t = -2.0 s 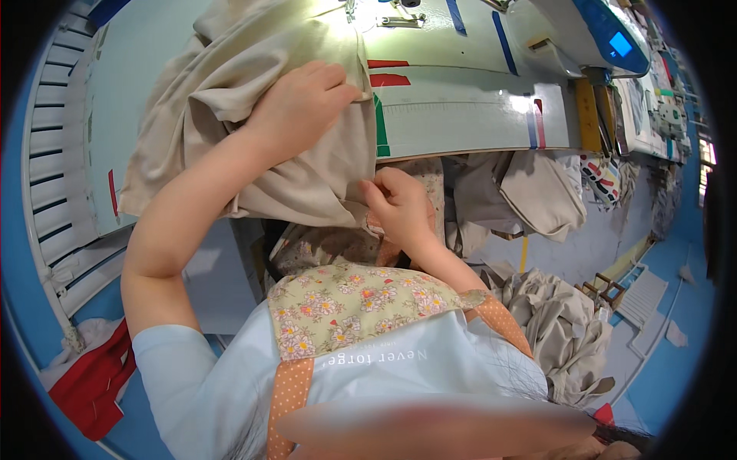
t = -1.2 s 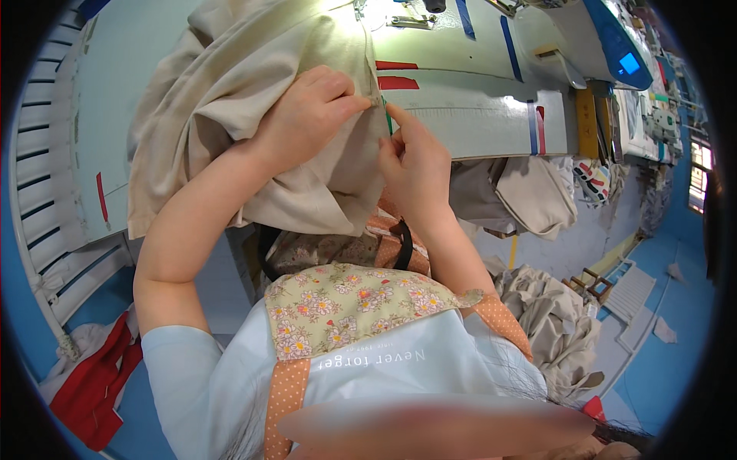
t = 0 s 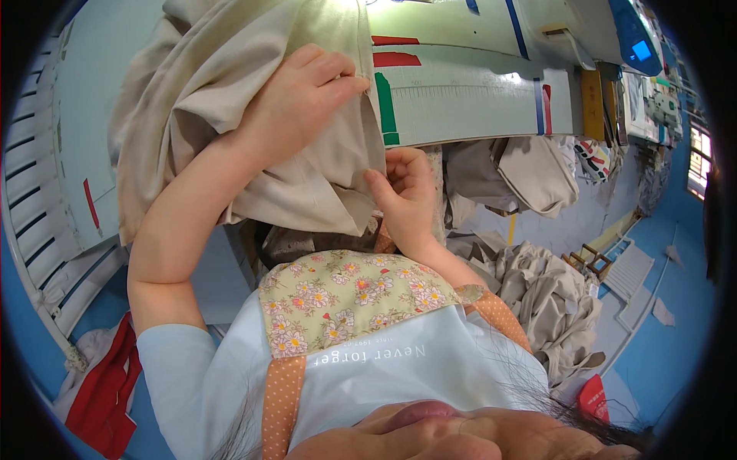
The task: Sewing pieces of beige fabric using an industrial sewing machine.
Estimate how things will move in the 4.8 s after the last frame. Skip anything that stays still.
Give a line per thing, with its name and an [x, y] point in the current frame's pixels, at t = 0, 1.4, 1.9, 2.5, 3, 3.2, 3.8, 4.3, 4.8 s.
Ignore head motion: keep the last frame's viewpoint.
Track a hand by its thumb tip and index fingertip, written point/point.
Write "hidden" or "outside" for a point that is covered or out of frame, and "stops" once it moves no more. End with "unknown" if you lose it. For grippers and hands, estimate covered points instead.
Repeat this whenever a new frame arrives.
beige fabric garment: [236, 92] [235, 88] [236, 92] [234, 92] [231, 96] [229, 87] [218, 78] [214, 70] [219, 66]
left hand: [334, 95]/[364, 84] [330, 96]/[362, 85] [326, 110]/[358, 93] [333, 120]/[347, 104] [347, 102]/[347, 95] [331, 88]/[346, 71] [315, 54]/[347, 26] [321, 50]/[346, 30] [319, 53]/[355, 32]
right hand: [365, 172]/[383, 154] [370, 171]/[374, 154] [370, 175]/[364, 151] [380, 133]/[372, 106] [377, 114]/[360, 93] [368, 110]/[358, 97] [379, 114]/[367, 104] [373, 123]/[368, 108] [374, 126]/[369, 109]

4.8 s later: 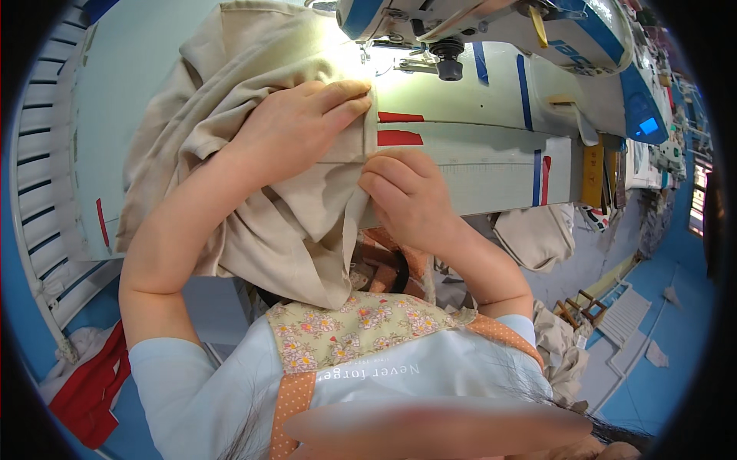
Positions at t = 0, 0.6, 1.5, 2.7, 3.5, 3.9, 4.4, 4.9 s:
beige fabric garment: [233, 124] [237, 115] [232, 131] [240, 120] [237, 115] [233, 103] [231, 108] [234, 114]
left hand: [329, 119]/[365, 101] [322, 113]/[367, 92] [328, 143]/[355, 131] [327, 146]/[365, 130] [328, 139]/[366, 119] [329, 114]/[369, 93] [328, 137]/[363, 121] [330, 139]/[363, 124]
right hand: [373, 198]/[370, 184] [371, 201]/[370, 186] [371, 213]/[365, 194] [368, 226]/[365, 210] [365, 221]/[362, 205] [373, 195]/[368, 180] [374, 204]/[364, 186] [398, 159]/[402, 137]

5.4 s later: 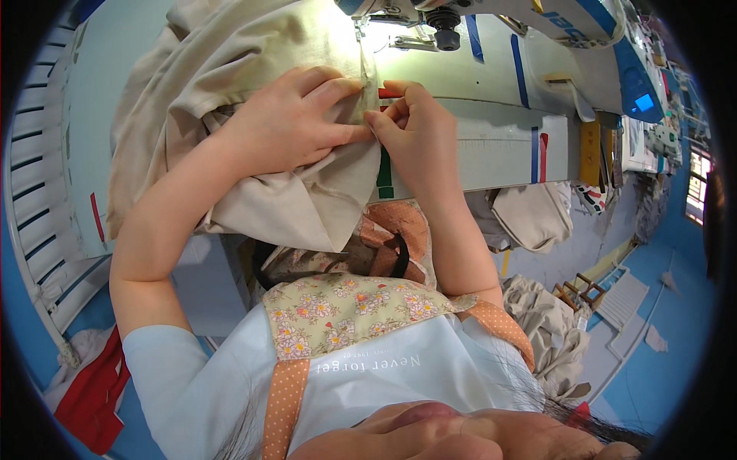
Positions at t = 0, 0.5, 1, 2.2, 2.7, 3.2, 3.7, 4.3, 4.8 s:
beige fabric garment: [230, 99] [228, 99] [230, 98] [236, 98] [230, 98] [230, 96] [228, 95] [226, 83] [227, 67]
left hand: [326, 139]/[363, 128] [331, 119]/[360, 80] [332, 102]/[361, 78] [329, 108]/[362, 92] [324, 139]/[352, 123] [329, 133]/[366, 99] [326, 133]/[364, 102] [326, 116]/[364, 84] [325, 90]/[363, 67]
right hand: [372, 114]/[385, 91] [383, 121]/[386, 96] [374, 131]/[374, 104] [373, 160]/[372, 142] [377, 166]/[374, 143] [387, 198]/[366, 169] [376, 192]/[363, 177] [373, 168]/[366, 156] [377, 146]/[364, 135]

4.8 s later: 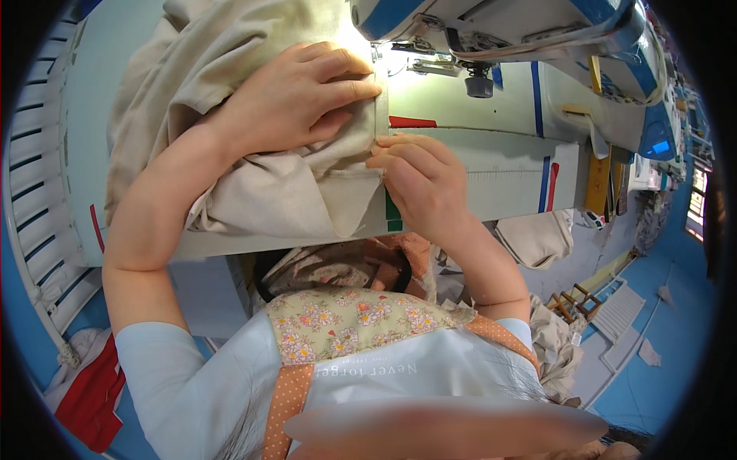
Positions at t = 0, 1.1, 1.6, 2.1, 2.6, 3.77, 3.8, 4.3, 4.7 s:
beige fabric garment: [230, 83] [245, 125] [213, 129] [223, 95] [223, 174] [271, 163] [267, 169] [310, 167] [261, 168]
left hand: [335, 110]/[377, 89] [221, 190]/[209, 123] unknown
right hand: [387, 173]/[374, 164] [371, 190]/[371, 168] [357, 208]/[363, 200] [259, 103]/[266, 87] [328, 271]/[322, 275] [348, 245]/[353, 243] [346, 252]/[353, 253] [350, 261]/[361, 262] [370, 258]/[383, 255]

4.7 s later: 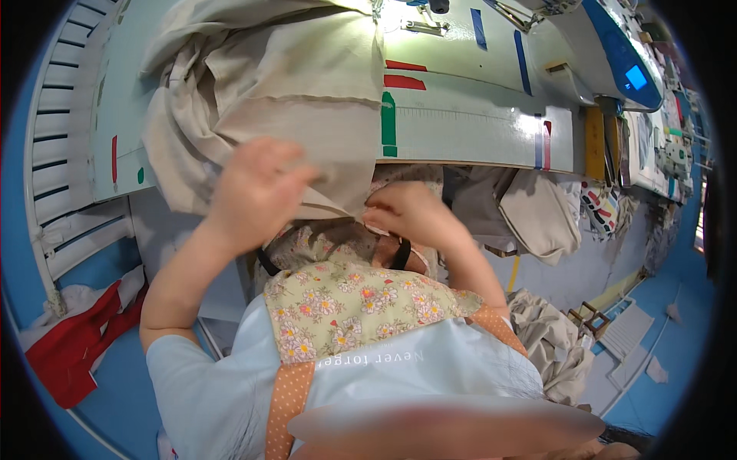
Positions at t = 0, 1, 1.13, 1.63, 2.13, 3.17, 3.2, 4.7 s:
beige fabric garment: [276, 106] [265, 120] [267, 121] [266, 122] [263, 123] [255, 85] [256, 85] [263, 75]
left hand: [295, 186]/[313, 168] [347, 202]/[350, 171] [348, 202]/[353, 167] [344, 201]/[348, 164] [339, 193]/[356, 169] [337, 75]/[362, 59] [337, 70]/[362, 55] [341, 91]/[374, 77]
right hand: [371, 213]/[383, 213] [378, 102]/[372, 96] [378, 101]/[373, 95] [383, 107]/[376, 103] [372, 105]/[370, 99] [387, 134]/[378, 120] [387, 134]/[379, 121] [386, 145]/[378, 126]

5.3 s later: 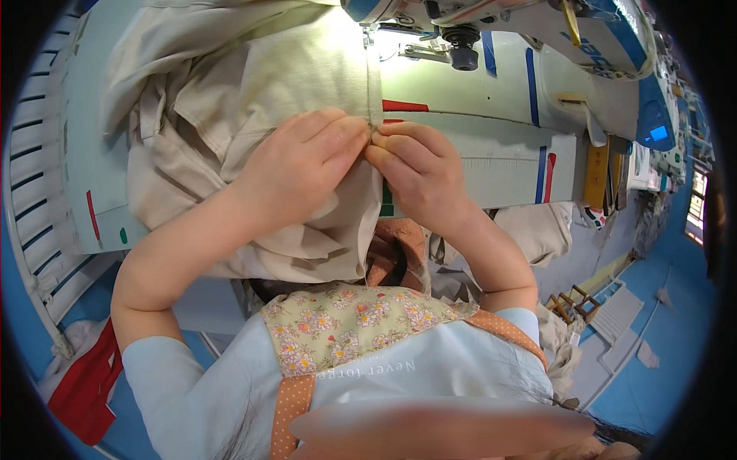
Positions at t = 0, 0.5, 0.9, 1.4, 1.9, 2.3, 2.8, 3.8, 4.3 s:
beige fabric garment: [251, 129] [247, 123] [243, 122] [237, 104] [227, 80] [262, 111] [220, 119] [272, 173] [266, 162]
left hand: [341, 165]/[364, 137] [337, 155]/[369, 125] [336, 145]/[372, 113] [331, 109]/[371, 78] [328, 75]/[367, 57] [238, 100]/[246, 66] [168, 132]/[164, 125] [340, 163]/[342, 136] [220, 117]/[246, 77]
right hand: [384, 171]/[376, 152] [381, 179]/[374, 162] [383, 169]/[374, 148] [384, 148]/[377, 129] [375, 130]/[369, 111] [371, 179]/[360, 148] [294, 168]/[303, 110] [361, 263]/[371, 263] [333, 264]/[335, 263]

